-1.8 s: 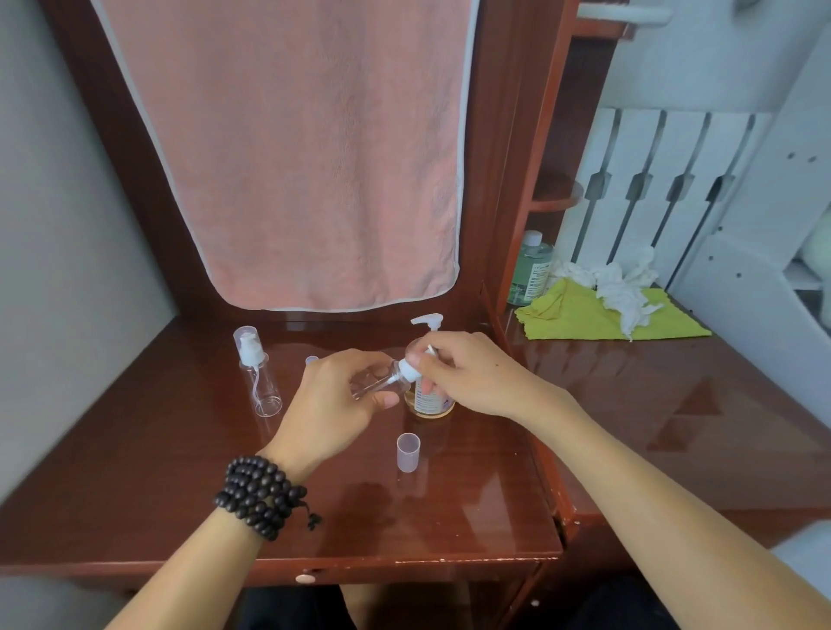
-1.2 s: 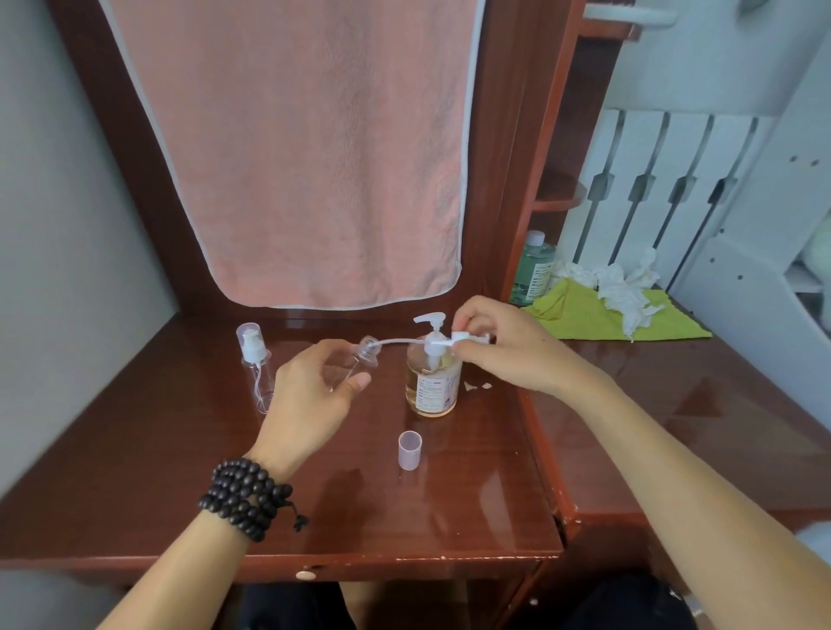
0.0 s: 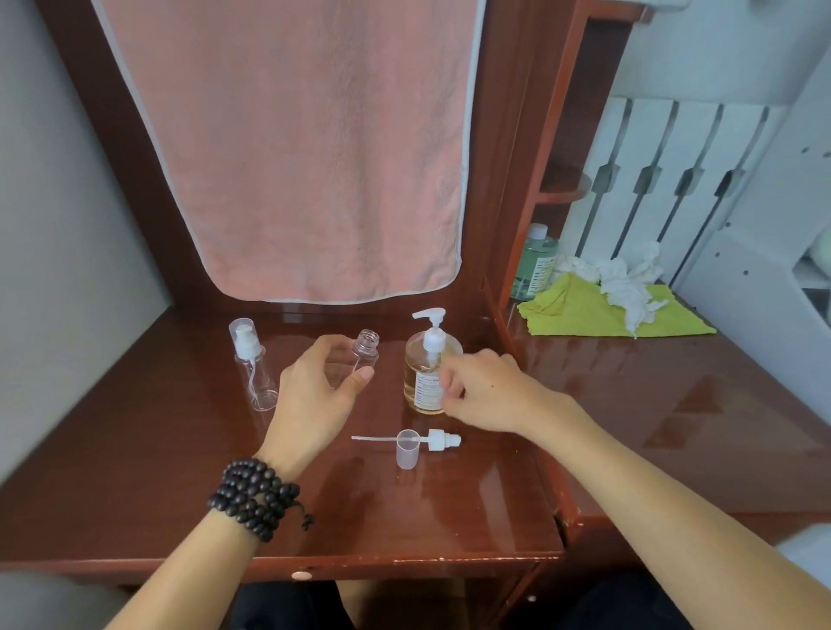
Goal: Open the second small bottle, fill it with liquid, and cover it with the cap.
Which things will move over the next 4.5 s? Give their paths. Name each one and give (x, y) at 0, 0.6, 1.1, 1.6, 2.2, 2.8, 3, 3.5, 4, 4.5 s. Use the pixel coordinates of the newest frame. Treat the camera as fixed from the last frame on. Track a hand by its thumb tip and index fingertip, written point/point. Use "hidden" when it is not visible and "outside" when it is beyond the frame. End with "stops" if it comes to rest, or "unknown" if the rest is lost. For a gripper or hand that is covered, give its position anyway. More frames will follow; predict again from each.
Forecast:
small clear plastic bottle: (353, 364) (393, 325) (404, 336) (405, 335) (407, 336) (406, 331) stops
left hand: (368, 367)/(357, 344) (402, 336)/(402, 313) (403, 348)/(410, 334) (401, 345)/(408, 331) (403, 345)/(409, 331) (399, 343)/(407, 329) (399, 340)/(408, 327) (399, 341)/(407, 327) (400, 337)/(407, 323) (399, 338)/(408, 318)
right hand: (447, 399)/(444, 392) (431, 279)/(432, 282) (439, 311)/(431, 313) (436, 307)/(431, 301) (436, 312)/(429, 323) (431, 315)/(427, 327) (434, 310)/(428, 319) (428, 306)/(422, 317) (427, 303)/(423, 315) (426, 296)/(421, 316)

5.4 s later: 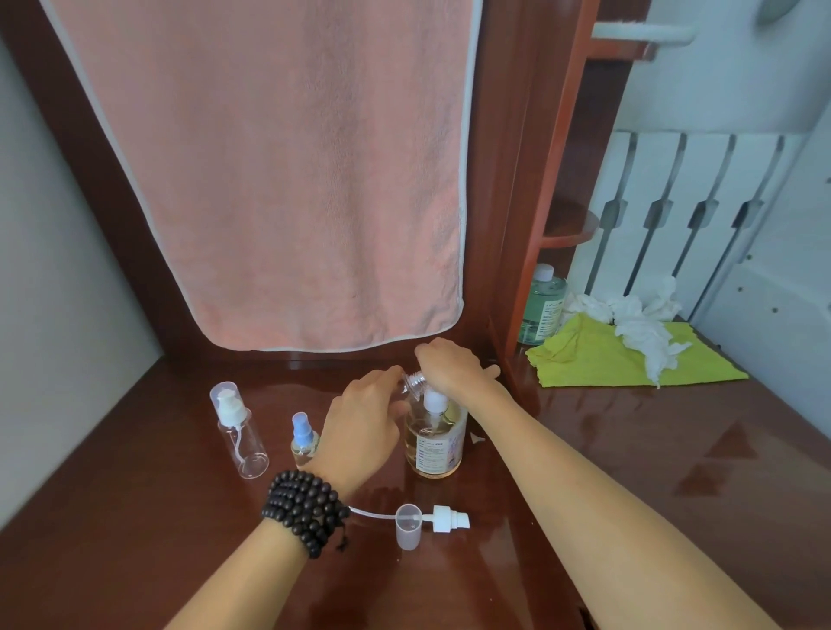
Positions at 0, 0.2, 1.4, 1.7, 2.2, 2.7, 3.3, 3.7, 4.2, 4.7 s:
right hand: (433, 353)/(429, 362) (434, 350)/(428, 366) (434, 352)/(428, 371) (427, 328)/(430, 354) (438, 331)/(435, 352) (433, 334)/(429, 357) (437, 334)/(428, 354) (438, 352)/(429, 367) (442, 358)/(432, 370) (431, 359)/(423, 376)

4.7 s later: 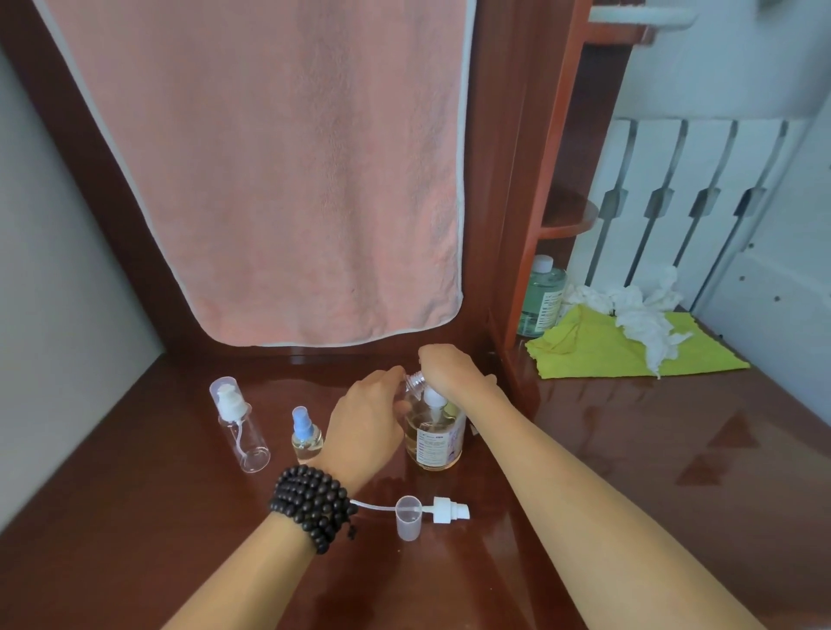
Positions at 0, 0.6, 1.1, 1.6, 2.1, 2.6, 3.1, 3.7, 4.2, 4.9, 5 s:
right hand: (429, 359)/(421, 376) (438, 354)/(431, 371) (432, 355)/(425, 371) (434, 362)/(424, 378) (443, 364)/(433, 372) (439, 362)/(429, 374) (430, 364)/(425, 379) (428, 364)/(425, 380) (429, 361)/(424, 377) (434, 358)/(426, 373) (428, 342)/(423, 364)

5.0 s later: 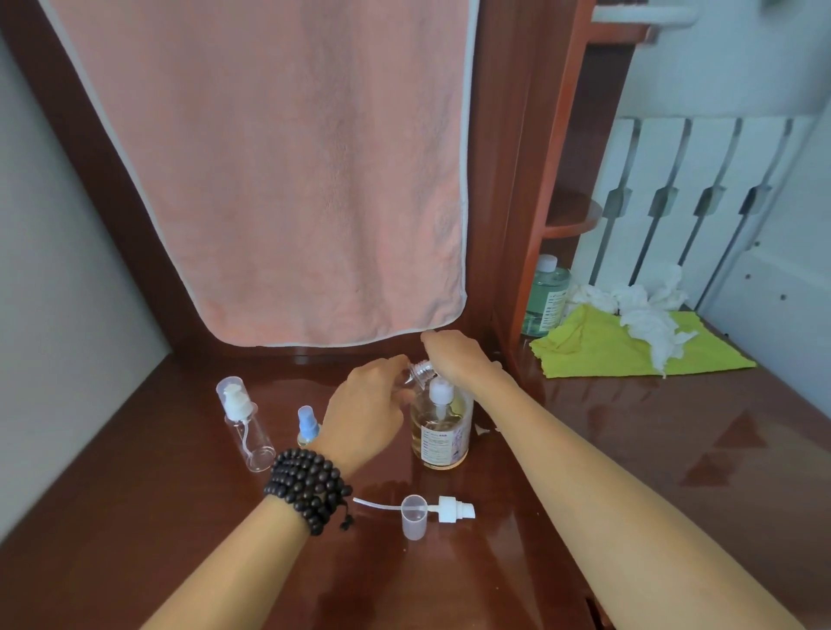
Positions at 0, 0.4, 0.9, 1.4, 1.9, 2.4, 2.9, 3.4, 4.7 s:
right hand: (432, 341)/(427, 364) (443, 364)/(429, 368) (444, 355)/(433, 367) (439, 355)/(427, 372) (434, 351)/(425, 370) (433, 349)/(426, 363) (440, 342)/(434, 362) (437, 338)/(431, 361) (439, 351)/(427, 362)

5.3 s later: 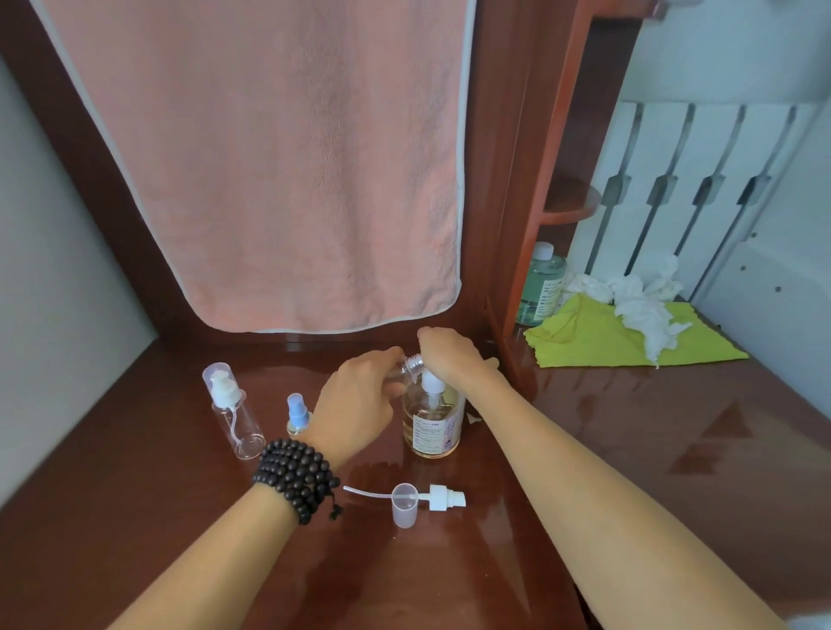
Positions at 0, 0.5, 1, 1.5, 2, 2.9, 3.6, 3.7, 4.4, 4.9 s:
right hand: (430, 336)/(420, 354) (434, 344)/(425, 355) (430, 343)/(422, 355) (432, 326)/(425, 340) (435, 330)/(425, 336) (428, 306)/(425, 329) (429, 318)/(425, 344) (427, 317)/(425, 345) (427, 305)/(427, 338) (425, 307)/(423, 341)

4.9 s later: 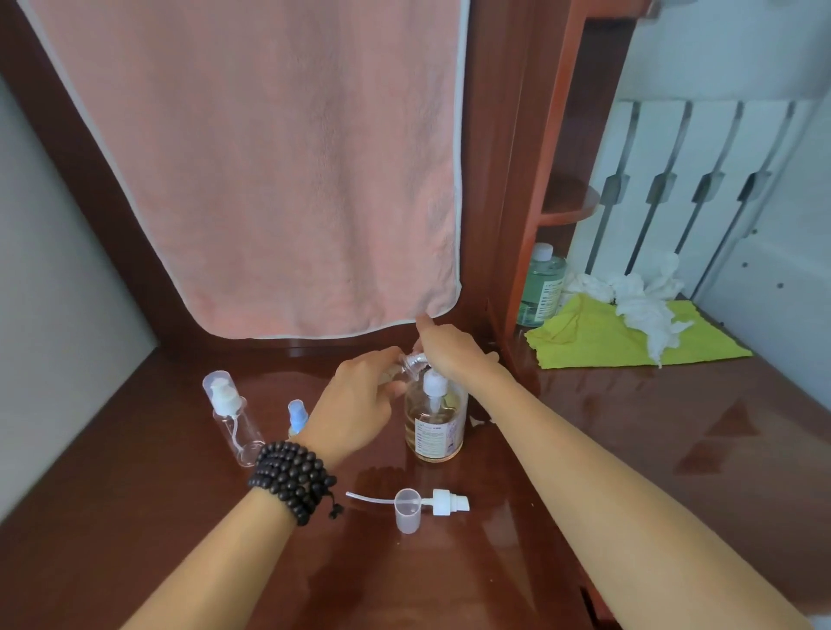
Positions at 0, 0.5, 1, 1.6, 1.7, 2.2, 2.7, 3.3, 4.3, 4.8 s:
right hand: (425, 311)/(424, 345) (429, 315)/(424, 348) (430, 317)/(426, 351) (433, 312)/(434, 330) (433, 309)/(433, 327) (433, 308)/(436, 332) (435, 312)/(440, 336) (434, 312)/(433, 330) stops

